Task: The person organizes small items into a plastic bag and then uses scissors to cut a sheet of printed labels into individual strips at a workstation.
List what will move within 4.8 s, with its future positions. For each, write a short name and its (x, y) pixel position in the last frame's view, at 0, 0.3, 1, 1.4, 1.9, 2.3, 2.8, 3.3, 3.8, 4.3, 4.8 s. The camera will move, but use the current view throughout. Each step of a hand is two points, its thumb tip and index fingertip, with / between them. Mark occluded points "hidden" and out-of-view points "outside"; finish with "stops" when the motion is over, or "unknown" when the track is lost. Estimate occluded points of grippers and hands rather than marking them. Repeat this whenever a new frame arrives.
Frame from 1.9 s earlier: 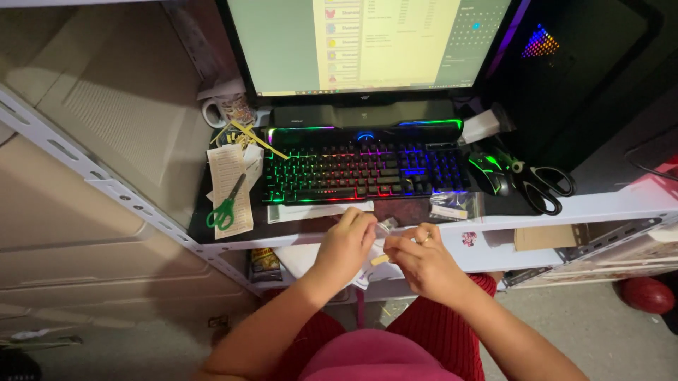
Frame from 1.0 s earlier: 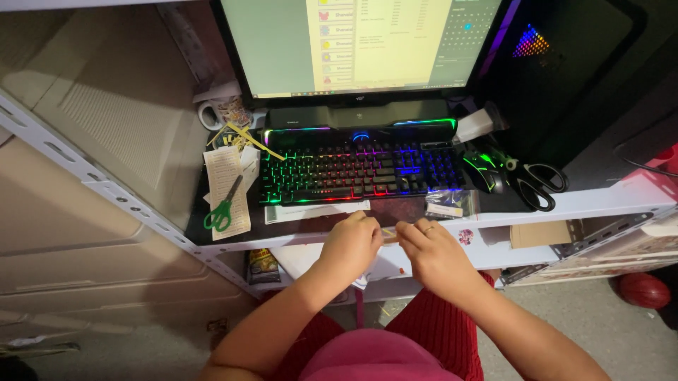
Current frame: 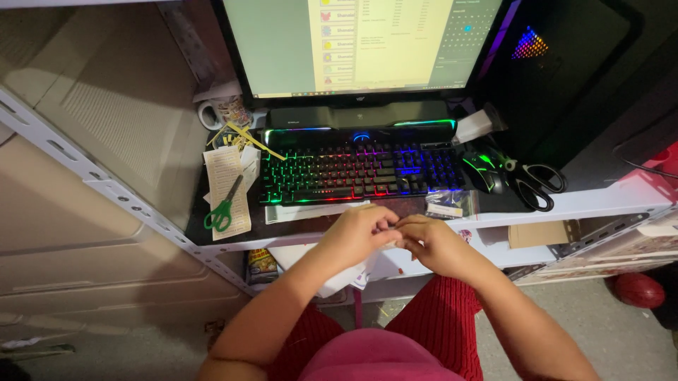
small clear plastic bag of yellow labels: (393, 238) (393, 251) (403, 248) (399, 252) (396, 252) (394, 253) (408, 236) (400, 256) (396, 259) (387, 270) (387, 264)
left hand: (397, 239)/(395, 225) (385, 258)/(383, 251) (390, 250)/(386, 252) (396, 244)/(392, 247) (402, 237)/(398, 238) (407, 234)/(403, 231) (409, 238)/(407, 238) (412, 246)/(410, 246) (417, 244)/(413, 243) (411, 256)/(397, 257) (413, 248)/(405, 246)
right hand: (396, 244)/(396, 245) (392, 256)/(394, 259) (409, 250)/(406, 237) (408, 252)/(408, 239) (412, 246)/(413, 235) (408, 245)/(409, 239) (409, 246)/(412, 230) (412, 255)/(412, 237) (415, 248)/(417, 238) (413, 256)/(409, 252) (414, 255)/(417, 250)

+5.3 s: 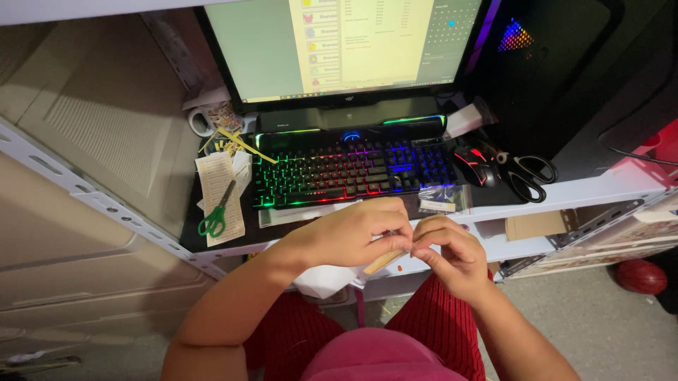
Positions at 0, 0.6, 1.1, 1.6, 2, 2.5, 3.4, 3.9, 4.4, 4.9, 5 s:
small clear plastic bag of yellow labels: (381, 261) (379, 261) (379, 258) (384, 253) (392, 218) (390, 226) (390, 229) (385, 236) (380, 245) (369, 245) (366, 247)
left hand: (411, 244)/(402, 243) (412, 241)/(400, 244) (412, 240)/(400, 243) (410, 239)/(407, 212) (370, 222)/(373, 223) (369, 215)/(375, 217) (365, 237)/(363, 221) (356, 238)/(357, 224) (351, 242)/(355, 232) (345, 248)/(346, 237) (342, 248)/(343, 238)
right hand: (414, 251)/(415, 249) (411, 254)/(410, 246) (408, 253)/(412, 246) (412, 246)/(416, 243) (412, 229)/(417, 223) (400, 245)/(387, 231) (392, 242)/(379, 232) (394, 265)/(382, 243) (390, 269)/(375, 250) (376, 268)/(362, 248) (371, 269)/(359, 250)

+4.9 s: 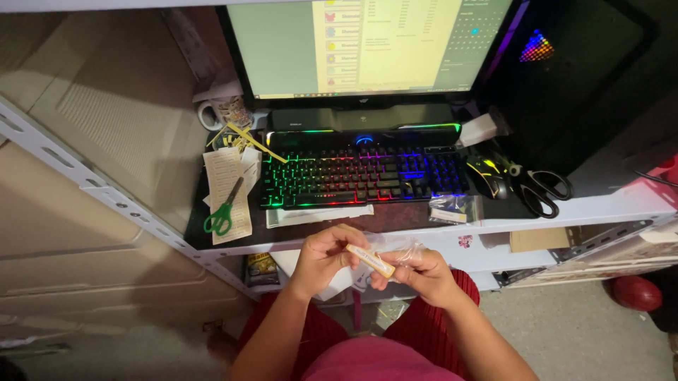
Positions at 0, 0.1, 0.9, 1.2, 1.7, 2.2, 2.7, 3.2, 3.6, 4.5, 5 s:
small clear plastic bag of yellow labels: (385, 254) (381, 255) (373, 228) (375, 233) (427, 221) (414, 249) (454, 205) (462, 206) stops
green-handled scissors: (225, 210) (225, 210) (225, 210) (225, 210) (225, 210) (225, 210) (225, 210) (228, 206) (222, 196) (333, 296) (355, 305)
left hand: (360, 255)/(362, 245) (357, 256)/(358, 245) (352, 237)/(351, 233) (357, 242)/(357, 236) (405, 233)/(406, 231) (425, 238)/(425, 230) (396, 231)/(399, 221) (242, 217)/(222, 204) (233, 207)/(222, 208) (330, 279)/(336, 267) (325, 331)/(331, 332)
right hand: (391, 278)/(378, 257) (386, 278)/(373, 258) (384, 233)/(389, 230) (390, 238)/(400, 235) (446, 232)/(456, 216) (425, 243)/(427, 227) (470, 205)/(475, 203) (489, 207)/(503, 195) (404, 256)/(402, 250) (335, 315)/(327, 290) (352, 331)/(333, 313)

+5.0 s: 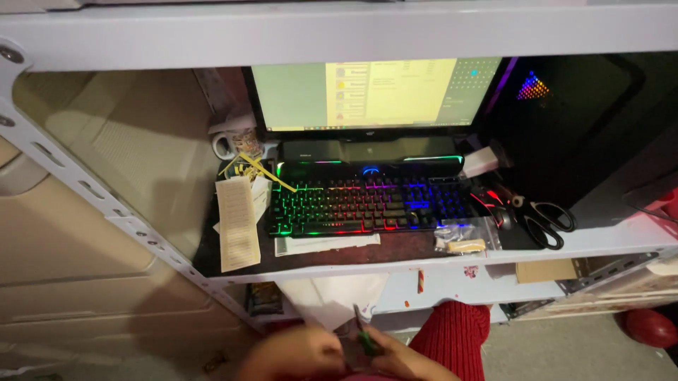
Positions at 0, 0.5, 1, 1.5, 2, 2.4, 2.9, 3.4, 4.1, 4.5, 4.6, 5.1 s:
green-handled scissors: (364, 334) (398, 335) (394, 328) (384, 319) (389, 321) (402, 305) (401, 308) (362, 335) outside (423, 313) (424, 308) (389, 314)
sheet of printed yellow labels: (237, 223) (237, 223) (237, 223) (238, 214) (263, 194) (319, 207) (317, 215) (578, 351) (482, 260) (312, 254) (309, 248) (292, 275)
left hand: (334, 362)/(339, 364) (356, 329)/(355, 324) (269, 264)/(254, 262) (248, 242)/(217, 235) (253, 235)/(257, 228) (336, 264)/(337, 243) (359, 274)/(346, 240) (522, 364)/(558, 374) (435, 342)/(481, 317) (344, 264)/(345, 251) (346, 265)/(346, 254) (354, 284)/(346, 272)
right hand: (361, 362)/(341, 342) (392, 340)/(384, 327) (387, 338)/(383, 323) (397, 314)/(383, 309) (390, 332)/(385, 305) (403, 335)/(382, 304) (399, 339)/(378, 299) outside outside (423, 355)/(396, 300) (421, 349)/(400, 295) (392, 354)/(365, 303)

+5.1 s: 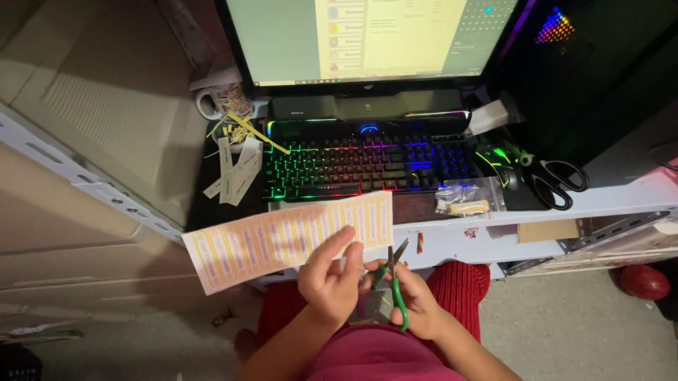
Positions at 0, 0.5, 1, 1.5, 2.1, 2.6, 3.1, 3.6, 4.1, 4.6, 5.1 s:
right hand: (395, 316)/(368, 266) (403, 321)/(369, 276) (404, 320)/(371, 278) (404, 315)/(371, 279) (403, 313)/(370, 282) stops

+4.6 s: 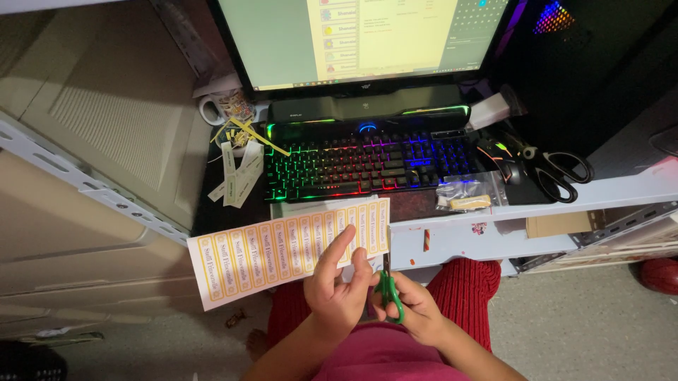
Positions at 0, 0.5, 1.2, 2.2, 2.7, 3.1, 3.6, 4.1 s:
sheet of printed yellow labels: (290, 250) (289, 249) (297, 253) (299, 255) (307, 257) stops
left hand: (361, 255)/(353, 238) (360, 254)/(351, 238) (366, 260)/(357, 244) (367, 265)/(357, 248) (372, 270)/(360, 250) stops
right hand: (390, 308)/(368, 283) (386, 305)/(368, 284) (391, 308)/(371, 282) (388, 307)/(369, 284) (395, 306)/(374, 278) (394, 304)/(375, 278) (393, 303)/(376, 278) (395, 299)/(377, 270)

